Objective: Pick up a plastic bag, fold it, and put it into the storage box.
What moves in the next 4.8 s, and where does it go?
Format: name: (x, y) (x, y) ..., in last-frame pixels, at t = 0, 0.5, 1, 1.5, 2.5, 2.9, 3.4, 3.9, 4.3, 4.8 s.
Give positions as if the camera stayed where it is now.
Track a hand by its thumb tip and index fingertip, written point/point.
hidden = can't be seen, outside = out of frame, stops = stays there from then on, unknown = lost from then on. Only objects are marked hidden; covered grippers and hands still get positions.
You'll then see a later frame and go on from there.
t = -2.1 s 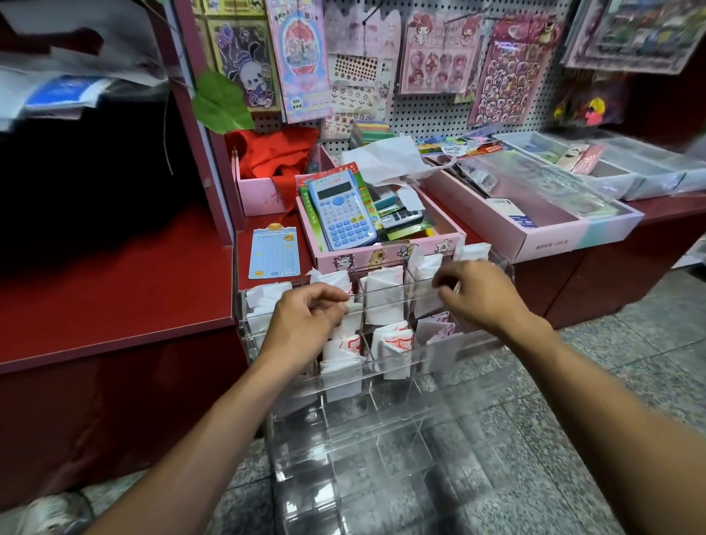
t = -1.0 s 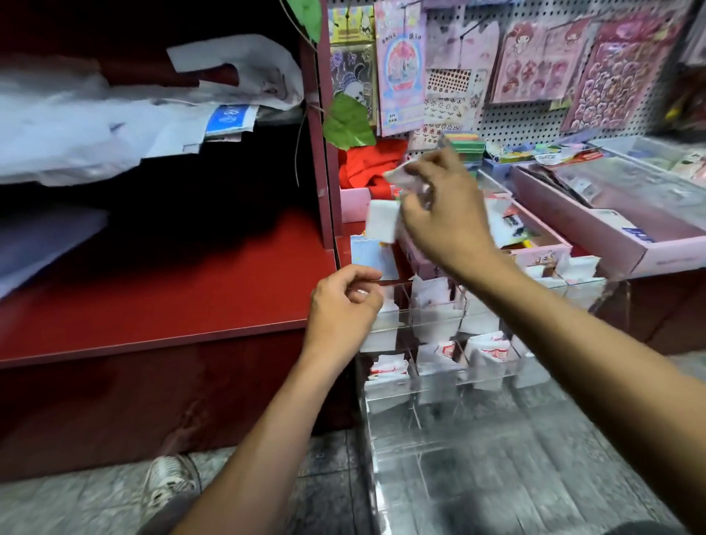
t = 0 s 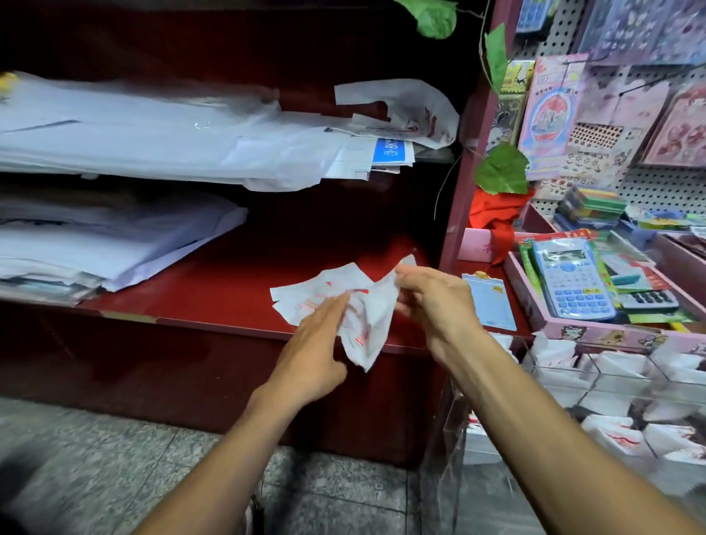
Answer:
white plastic bag with red print: (347, 306) (350, 306) (354, 314) (355, 314) (371, 277) (386, 310) (395, 330) (359, 313) (364, 334) (365, 316)
left hand: (341, 367)/(346, 294) (343, 338)/(342, 337) (334, 357)/(341, 347) (327, 358)/(338, 326) (318, 280)/(286, 265) (347, 305)/(349, 305) (329, 320)/(309, 281) (312, 265)/(343, 279) (319, 322)/(291, 289) (308, 315)/(313, 302)
right hand: (397, 285)/(394, 272) (394, 314)/(391, 303) (381, 301)/(387, 270) (408, 272)/(410, 241) (393, 268)/(379, 255) (430, 325)/(425, 314) (448, 330)/(445, 332) (388, 338)/(391, 339) (398, 368)/(388, 360) (381, 359)/(371, 325)

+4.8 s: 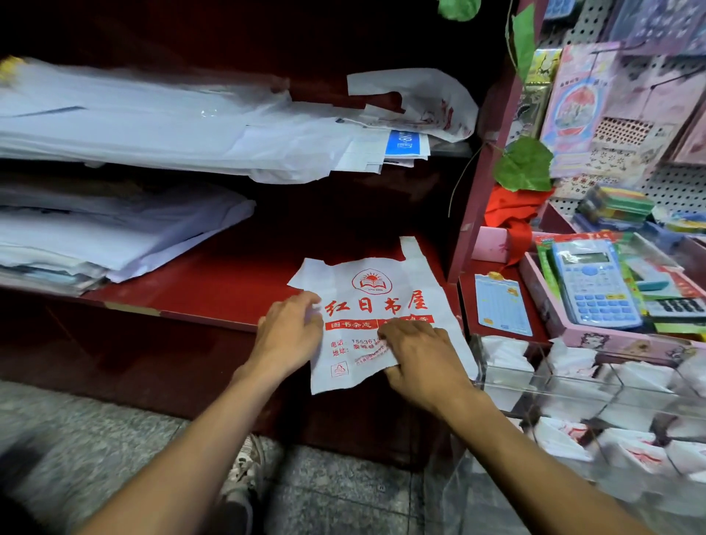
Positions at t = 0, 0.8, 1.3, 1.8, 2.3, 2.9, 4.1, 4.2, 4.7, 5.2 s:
white plastic bag with red print: (373, 317) (374, 314) (368, 319) (376, 306) (366, 297) (367, 299) (362, 298) (361, 296) (361, 298) (362, 304)
left hand: (314, 313)/(319, 300) (305, 267)/(306, 242) (328, 298)/(323, 285) (281, 332)/(315, 308) (292, 319)/(296, 320) (293, 309)/(292, 306) (310, 320)/(316, 313) (325, 318)/(330, 305) (340, 323)/(352, 299) (316, 355)/(322, 296)
right hand: (389, 362)/(379, 326) (392, 358)/(377, 313) (387, 366)/(369, 324) (388, 349)/(387, 318) (423, 330)/(424, 333) (434, 310)/(442, 298) (428, 303)/(427, 317) (427, 301)/(429, 319) (366, 318)/(365, 297) (387, 358)/(401, 300)

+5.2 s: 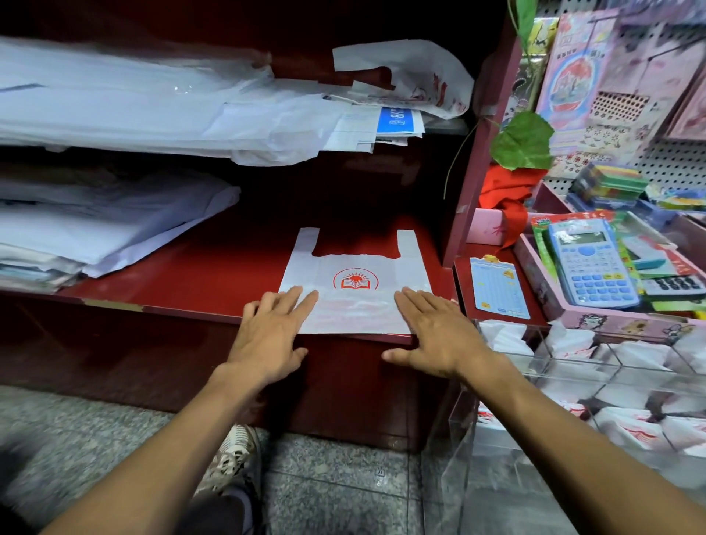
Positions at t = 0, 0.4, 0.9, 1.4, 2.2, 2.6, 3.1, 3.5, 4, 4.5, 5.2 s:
white plastic bag with red print: (355, 292) (355, 309) (355, 291) (358, 295) (350, 296) (345, 309) (350, 327) (351, 330) (352, 298) (349, 311) (351, 310)
left hand: (310, 347)/(314, 285) (254, 345)/(287, 312) (283, 308)/(282, 309) (289, 299)/(280, 291) (292, 315)/(320, 293) (262, 352)/(300, 307) (271, 325)/(279, 305) (274, 324)/(283, 317) (281, 302)/(272, 298) (280, 321)/(286, 313) (283, 314)/(290, 296)
right hand: (384, 347)/(396, 287) (432, 337)/(415, 323) (426, 304)/(433, 311) (433, 300)/(438, 287) (388, 316)/(390, 281) (397, 349)/(403, 298) (414, 344)/(412, 298) (420, 319)/(413, 318) (428, 294)/(437, 287) (408, 325)/(413, 320) (415, 277)/(424, 287)

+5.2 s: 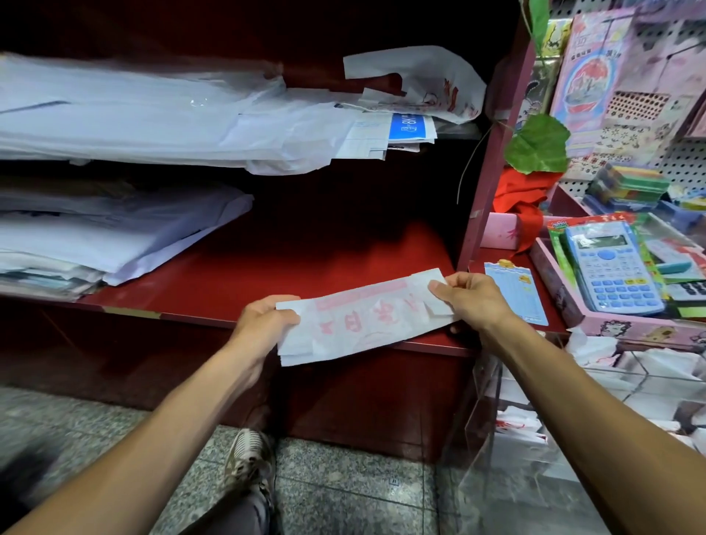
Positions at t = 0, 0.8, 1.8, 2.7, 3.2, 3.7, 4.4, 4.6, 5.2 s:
white plastic bag with red print: (364, 317) (364, 300) (366, 298) (376, 307) (370, 309) (368, 326) (381, 336) (382, 333) (382, 310)
left hand: (296, 320)/(303, 303) (343, 312)/(345, 315) (340, 317)/(341, 295) (353, 323)/(356, 314) (361, 331)/(356, 314) (375, 371)/(360, 337) (350, 358)/(357, 339) (352, 354)/(366, 332) (355, 317)/(359, 315)
right hand: (427, 283)/(437, 293) (388, 348)/(370, 315) (393, 312)/(412, 328) (398, 316)/(412, 335) (391, 314)/(406, 311) (381, 319)/(375, 299) (405, 311)/(395, 293) (401, 318)/(390, 315) (402, 316)/(401, 325)

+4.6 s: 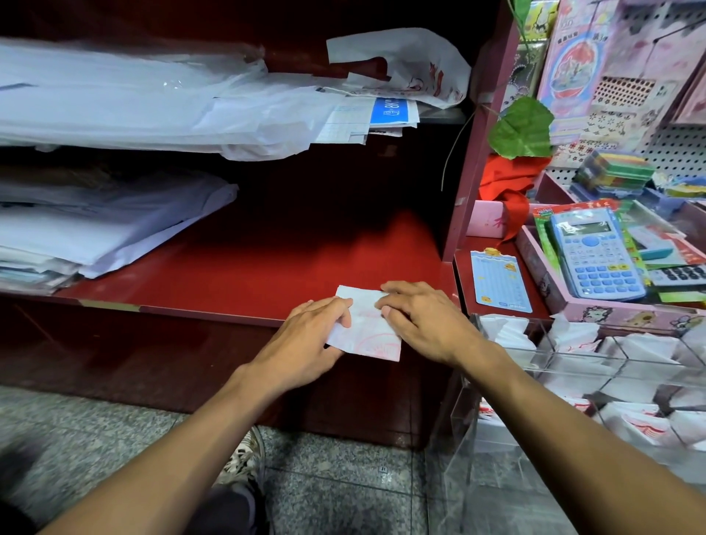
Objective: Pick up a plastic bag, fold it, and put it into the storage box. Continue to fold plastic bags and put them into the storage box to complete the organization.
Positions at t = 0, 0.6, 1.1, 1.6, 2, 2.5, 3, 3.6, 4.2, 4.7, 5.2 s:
white plastic bag with red print: (367, 323) (367, 300) (368, 300) (393, 301) (623, 323) outside outside outside outside outside hidden
left hand: (337, 344)/(351, 322) (340, 308)/(344, 305) (347, 308)/(353, 290) (381, 309)/(366, 324) (545, 326)/(549, 326) (687, 397)/(697, 391) outside (672, 387)/(687, 379) (642, 372)/(658, 363) (469, 287)/(474, 275) (291, 274)/(295, 259)
right hand: (386, 307)/(376, 305) (386, 305)/(387, 314) (383, 297)/(386, 278) (410, 297)/(409, 301) (573, 312)/(582, 307) outside outside outside outside (584, 246)/(591, 251) (365, 97)/(376, 115)

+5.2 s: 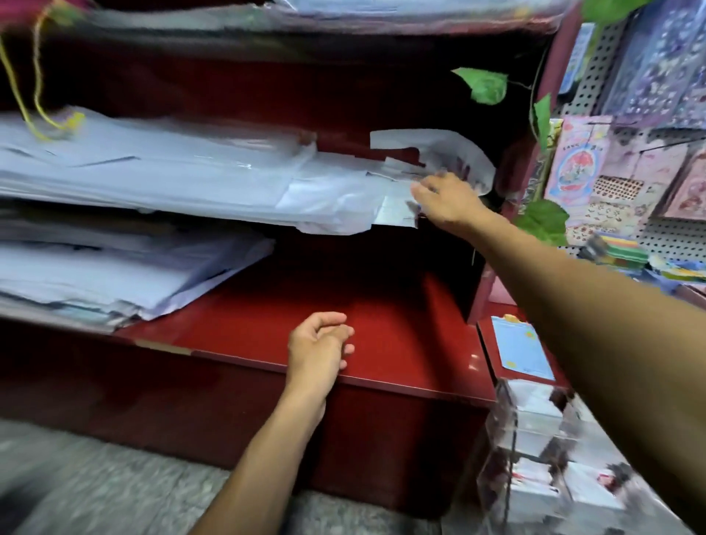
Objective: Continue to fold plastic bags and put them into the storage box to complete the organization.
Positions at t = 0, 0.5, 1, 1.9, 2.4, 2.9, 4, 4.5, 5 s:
white plastic bag with red print: (447, 154) (441, 155) (420, 158) (406, 397) (388, 382) (385, 379) (395, 372) (389, 375) (381, 358)
left hand: (345, 331)/(349, 318) (336, 338)/(342, 326) (348, 343)/(354, 332) (392, 357)/(367, 334) (414, 388)/(393, 363) (330, 326)/(345, 324) (376, 353)/(370, 351) (367, 356)/(366, 340) (369, 348)/(364, 324)
right hand: (412, 189)/(417, 200) (427, 180)/(440, 186) (443, 195)/(443, 199) (455, 388)/(471, 394) (426, 376)/(415, 362) (426, 384)/(433, 381) (448, 341)/(445, 334) (424, 302)/(433, 299) (420, 351)/(416, 336)

